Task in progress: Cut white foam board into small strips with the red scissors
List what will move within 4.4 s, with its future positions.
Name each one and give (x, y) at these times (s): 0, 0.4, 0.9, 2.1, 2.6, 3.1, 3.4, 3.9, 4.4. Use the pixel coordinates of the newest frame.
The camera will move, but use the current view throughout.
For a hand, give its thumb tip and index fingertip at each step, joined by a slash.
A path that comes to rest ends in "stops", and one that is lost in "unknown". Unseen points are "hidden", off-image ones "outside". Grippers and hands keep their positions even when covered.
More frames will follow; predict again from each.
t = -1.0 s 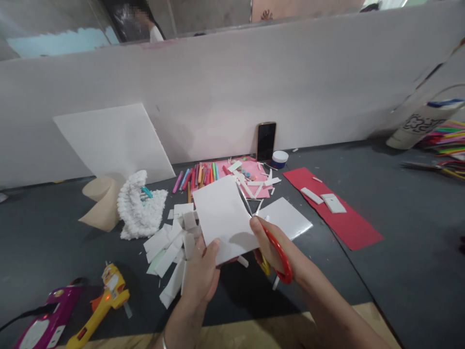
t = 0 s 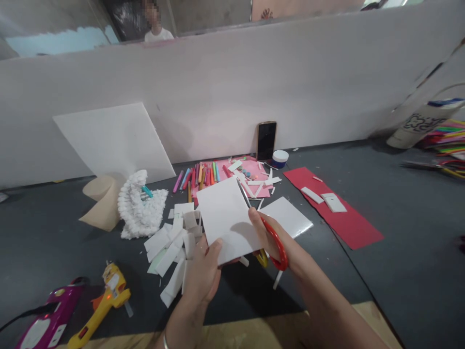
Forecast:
scissors with red and yellow handles: (264, 228) (263, 226) (266, 212) (313, 208) stops
stack of white foam boards: (227, 219) (228, 220) (235, 224) (215, 211) (229, 219) (229, 216) (204, 213) (202, 213) (199, 213)
single white foam board sheet: (288, 218) (288, 218) (288, 218) (273, 233) (274, 212) (250, 227) hidden hidden hidden
left hand: (224, 235)/(220, 222) (223, 235)/(221, 222) (226, 239)/(223, 229) (211, 227)/(209, 220) (219, 234)/(217, 223) (216, 230)/(213, 220) (192, 226)/(188, 221) unknown
right hand: (246, 210)/(250, 235) (246, 208)/(250, 233) (257, 195)/(254, 218) (281, 231)/(267, 208) (272, 198)/(278, 198) (259, 212)/(256, 208) (264, 215)/(250, 212) (263, 221)/(261, 220) unknown

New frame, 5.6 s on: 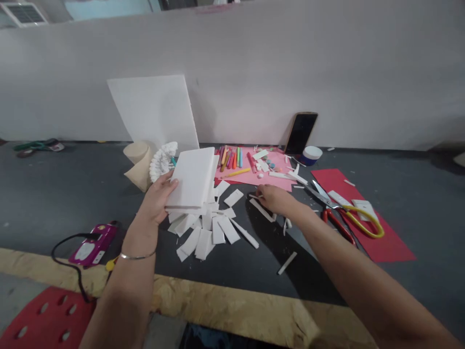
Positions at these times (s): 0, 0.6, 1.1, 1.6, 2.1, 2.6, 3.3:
stack of white foam boards: (193, 178) (185, 179) (188, 182) (204, 191) (202, 193) stops
bunch of thin white foam scraps: (272, 208) (274, 220) (274, 220) (274, 220) (303, 224) (300, 229) (301, 211)
left hand: (180, 179)/(176, 172) (172, 180)/(170, 174) (174, 185)/(171, 177) (193, 187)/(192, 177) (190, 189)/(188, 178) (310, 289)/(322, 269) (293, 228)/(283, 191)
right hand: (262, 199)/(258, 197) (223, 211)/(223, 212) (253, 205)/(251, 204) (249, 231)/(248, 220) (311, 209)/(303, 207) (337, 212)/(336, 209) (340, 207)/(332, 208)

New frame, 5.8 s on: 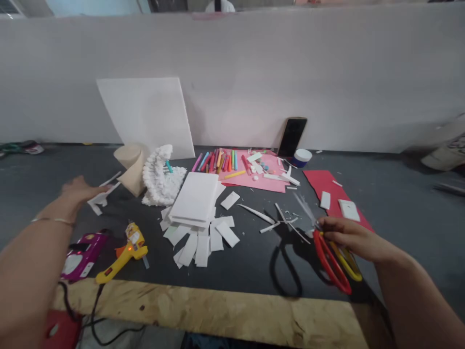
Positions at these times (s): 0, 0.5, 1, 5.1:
scissors with red and yellow handles: (324, 238) (282, 269) (276, 266) (276, 266)
small white foam rectangle: (349, 210) (349, 210) (349, 210) (336, 196)
right hand: (322, 238)/(315, 238) (291, 263)/(275, 262) (322, 231)/(321, 231) (331, 200)/(340, 202)

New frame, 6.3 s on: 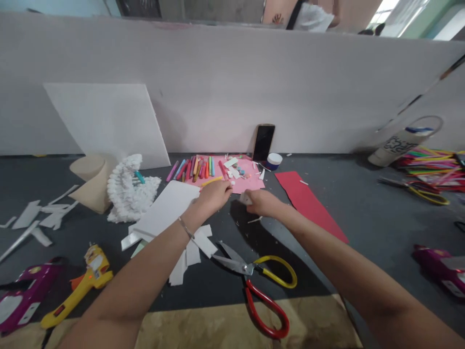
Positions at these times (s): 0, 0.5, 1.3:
left hand: (231, 191)/(232, 196) (238, 193)/(240, 193) (223, 178)/(219, 179)
right hand: (247, 206)/(246, 198) (254, 165)/(257, 162) (254, 170)/(256, 167)

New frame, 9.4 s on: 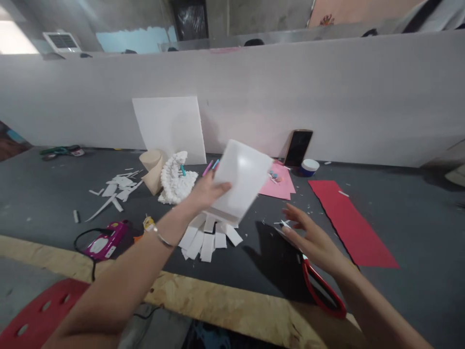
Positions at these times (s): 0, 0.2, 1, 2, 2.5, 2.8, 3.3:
stack of white foam boards: (238, 181) (281, 201) (297, 210) (306, 207) (283, 221) (268, 216) (218, 198)
pile of wide white foam strips: (207, 236) (207, 236) (216, 203) (220, 196) (222, 191) stops
left hand: (235, 186)/(228, 177) (266, 209)/(256, 194) (223, 220)/(210, 200) (241, 222)/(250, 213) (233, 207)/(240, 194) (250, 216)/(251, 208) (214, 205)/(215, 200)
right hand: (284, 226)/(284, 207) (280, 207)/(277, 202) (298, 210)/(296, 209) (307, 209)/(302, 207) (284, 215)/(282, 215) (272, 209)/(268, 202) (322, 272)/(317, 252)

